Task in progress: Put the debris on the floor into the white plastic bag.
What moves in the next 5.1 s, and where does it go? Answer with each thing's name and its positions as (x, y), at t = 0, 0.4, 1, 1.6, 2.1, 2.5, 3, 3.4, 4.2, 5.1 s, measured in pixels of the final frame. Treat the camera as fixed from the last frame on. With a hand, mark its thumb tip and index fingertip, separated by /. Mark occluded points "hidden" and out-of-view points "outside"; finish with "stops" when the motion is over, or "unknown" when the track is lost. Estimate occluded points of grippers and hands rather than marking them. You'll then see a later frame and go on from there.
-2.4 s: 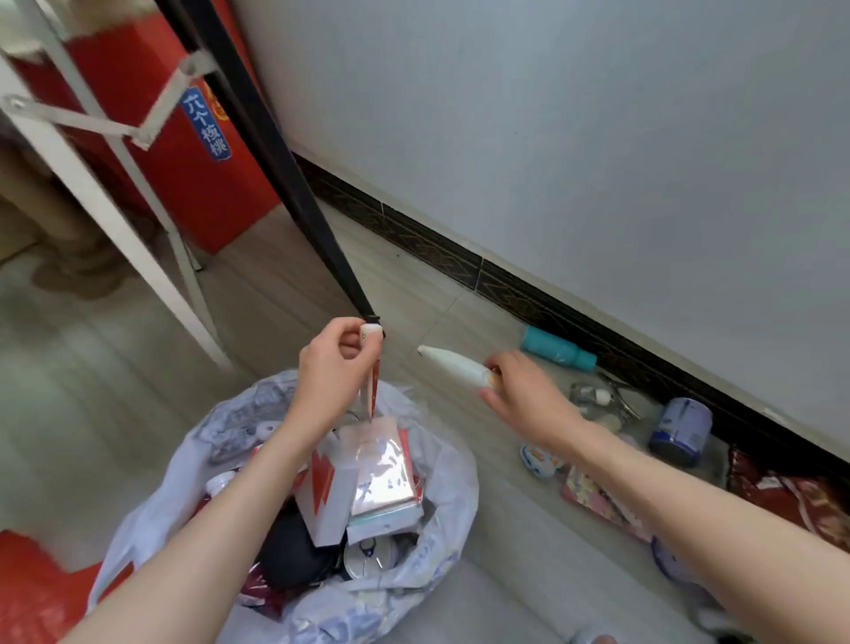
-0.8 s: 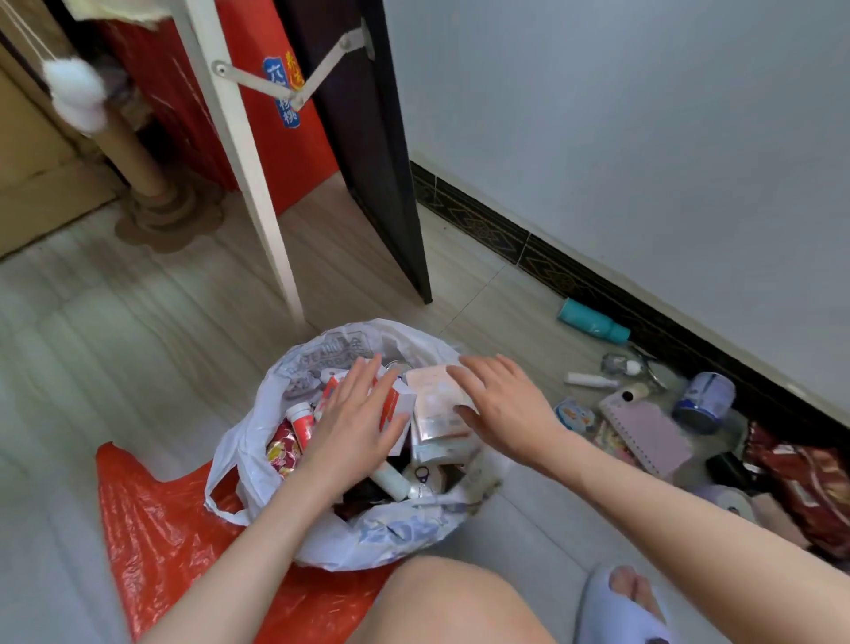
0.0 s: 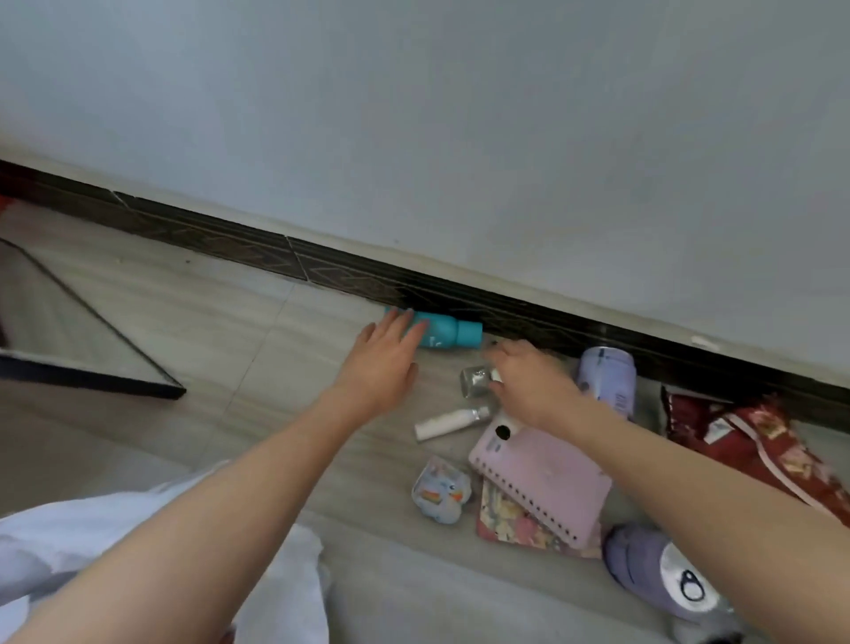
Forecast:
teal bottle: (438, 332) (424, 357) (114, 462) outside outside outside outside outside stops
small clear bottle with round white cap: (479, 381) (476, 387) (347, 469) outside outside outside stops
slim white spray bottle: (452, 422) (452, 422) (452, 422) (452, 422) (452, 422) (452, 422) (452, 422) (452, 422) (459, 422) outside
hand cream tube with black cap: (509, 426) (509, 426) (509, 426) (509, 426) (509, 426) (509, 426) (509, 426) (508, 424) (508, 420) (74, 621)
left hand: (412, 357)/(423, 309) (409, 376)/(406, 336) (112, 529)/(84, 462) outside outside outside outside outside (422, 458)/(445, 430) outside
right hand: (492, 371)/(485, 350) (494, 384)/(481, 367) (335, 459)/(341, 430) outside outside outside outside outside/(273, 559) (540, 410)/(508, 386) outside/(114, 593)

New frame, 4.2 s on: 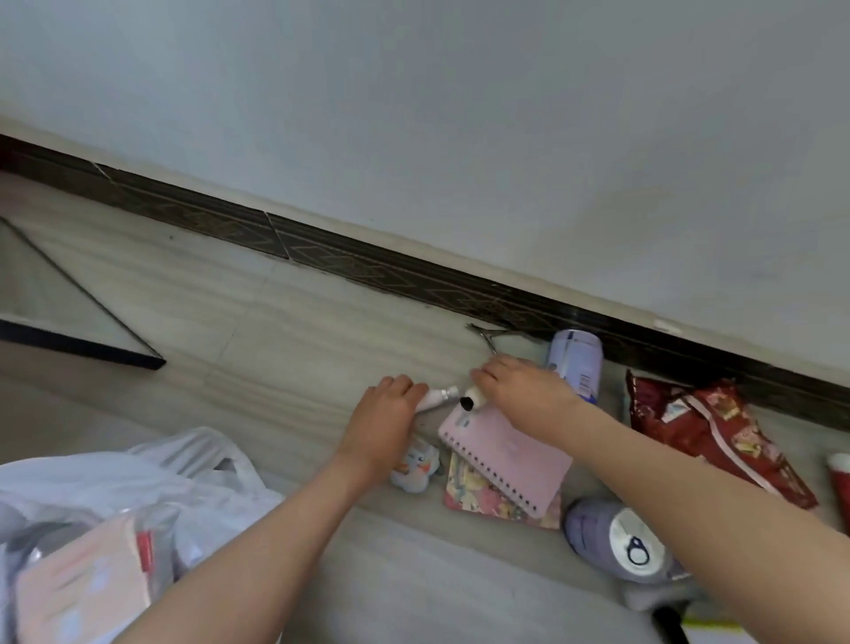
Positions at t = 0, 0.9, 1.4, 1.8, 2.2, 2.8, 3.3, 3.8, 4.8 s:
slim white spray bottle: (432, 400) outside outside outside outside stops
hand cream tube with black cap: (477, 397) (49, 531) outside outside outside outside stops
small blue cartoon pony case: (416, 465) (416, 465) (416, 465) (416, 465) (416, 465) (416, 465) (426, 465) (406, 507) outside
pink spiral notebook: (509, 454) (509, 454) (509, 454) (509, 454) (509, 454) (509, 454) (502, 449) (505, 489) outside
left hand: (393, 432)/(417, 405) outside outside outside outside (398, 481)/(405, 413) (439, 479)/(415, 443) (412, 531)/(393, 467) outside
right hand: (507, 387)/(479, 365) outside/(71, 522) outside outside (89, 629)/(110, 507) (510, 443)/(525, 408) (499, 467)/(546, 420) (539, 476)/(536, 501) outside

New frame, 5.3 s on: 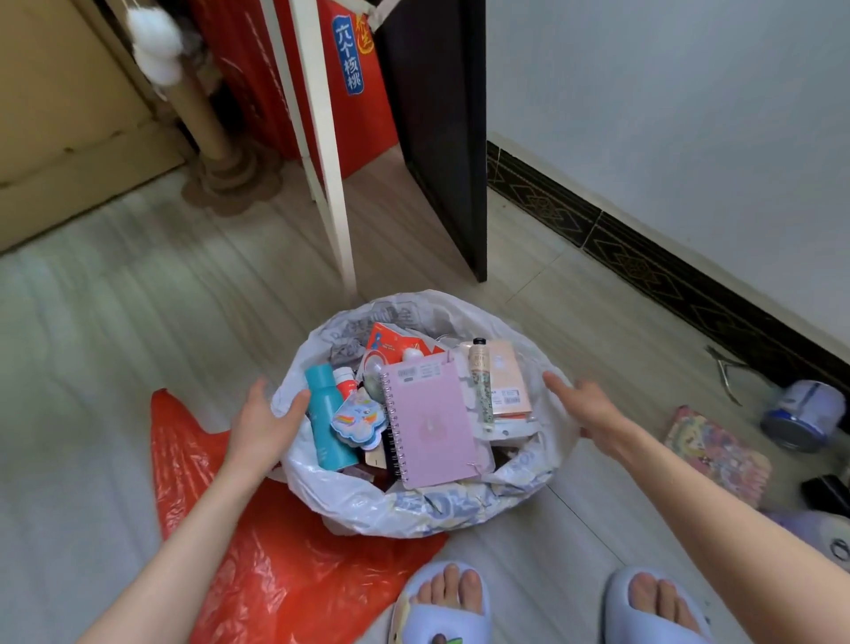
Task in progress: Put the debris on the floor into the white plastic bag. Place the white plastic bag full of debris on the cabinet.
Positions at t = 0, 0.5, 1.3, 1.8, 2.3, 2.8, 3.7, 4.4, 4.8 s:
white plastic bag: (425, 414) (426, 413) (422, 427) (426, 429) (428, 436) (398, 436) hidden hidden hidden
left hand: (306, 393)/(268, 380) (293, 401)/(293, 396) (281, 407)/(255, 401) (283, 406)/(303, 432) (399, 382)/(409, 410) (254, 423)/(269, 446) unknown
right hand: (543, 376)/(563, 389) (545, 389)/(567, 406) (525, 310)/(524, 338) (568, 336)/(552, 379) (565, 382)/(564, 416) (547, 347)/(572, 391) unknown

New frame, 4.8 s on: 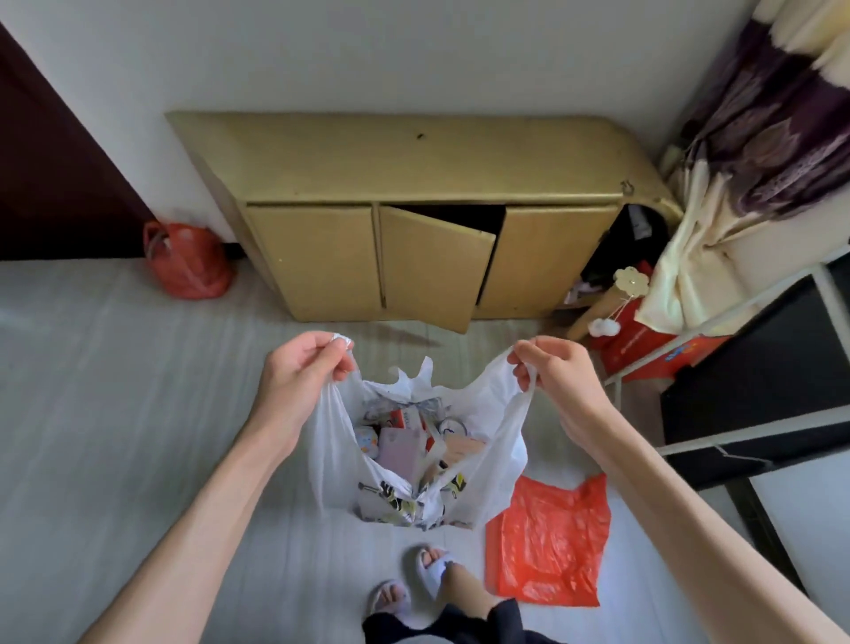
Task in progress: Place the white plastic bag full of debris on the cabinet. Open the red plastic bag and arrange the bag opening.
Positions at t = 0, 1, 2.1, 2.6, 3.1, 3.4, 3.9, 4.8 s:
white plastic bag: (417, 454) (392, 133) (386, 102) (386, 103) (384, 112) (384, 112) (384, 112) hidden
left hand: (342, 340)/(353, 348) outside outside outside outside (424, 48)/(434, 25) (452, 193)/(484, 174) (667, 590)/(704, 583)
right hand: (515, 347)/(509, 368) outside outside outside outside (460, 62)/(489, 33) (485, 244)/(536, 256) outside

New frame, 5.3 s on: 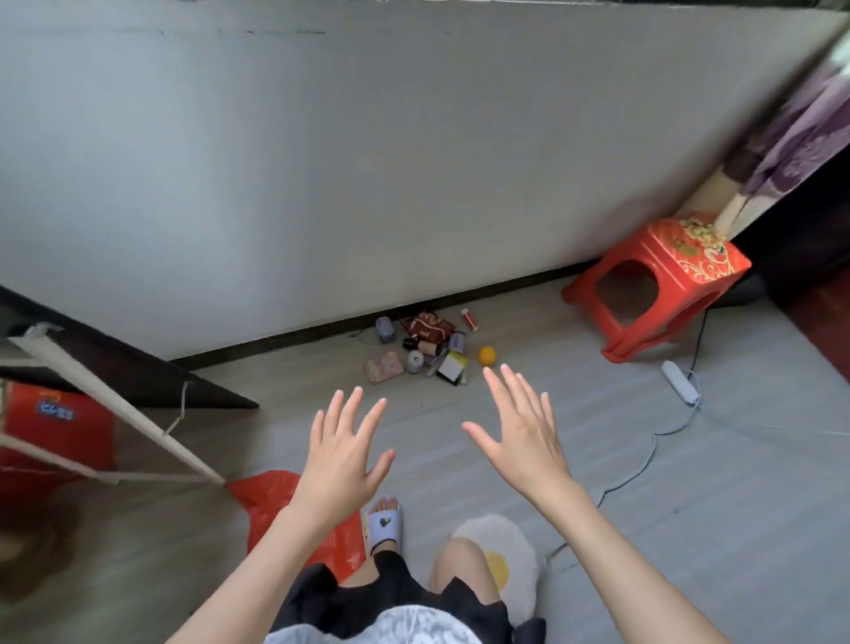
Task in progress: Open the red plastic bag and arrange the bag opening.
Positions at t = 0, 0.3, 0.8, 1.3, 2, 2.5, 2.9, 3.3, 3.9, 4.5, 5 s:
red plastic bag: (292, 524) (292, 524) (292, 524) (292, 524) (333, 476) (349, 462) (363, 444) (406, 383) (416, 391) (398, 399) (419, 377)
left hand: (392, 448)/(378, 402) (394, 374)/(378, 349) (377, 391)/(344, 381) (357, 469)/(333, 469) (382, 456)/(370, 446) (380, 465)/(382, 475) (355, 425)/(350, 416) (366, 375)/(363, 361) (410, 360)/(406, 345) (376, 362)/(376, 362) (358, 369)/(365, 372)
right hand: (466, 417)/(489, 362) (470, 341)/(485, 295) (446, 318)/(437, 290) (401, 406)/(388, 389) (385, 419)/(381, 410) (365, 419)/(359, 408) (370, 390)/(367, 395) (393, 347)/(388, 346) (415, 340)/(413, 341) (407, 356)/(405, 360) (418, 339)/(412, 342)

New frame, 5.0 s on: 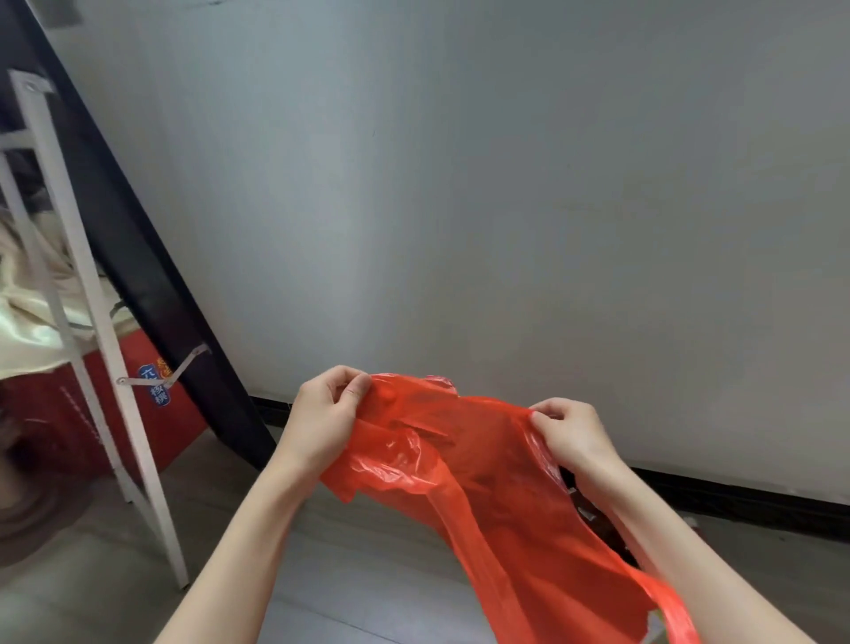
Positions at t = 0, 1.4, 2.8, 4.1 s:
red plastic bag: (505, 498) (448, 548) (436, 487) (414, 526)
left hand: (364, 371)/(377, 389) (437, 422)/(424, 419) (397, 380)/(404, 403) (449, 411)/(442, 409)
right hand: (534, 415)/(520, 418) (498, 442)/(498, 421) (476, 410)/(482, 385) (473, 419)/(478, 409)

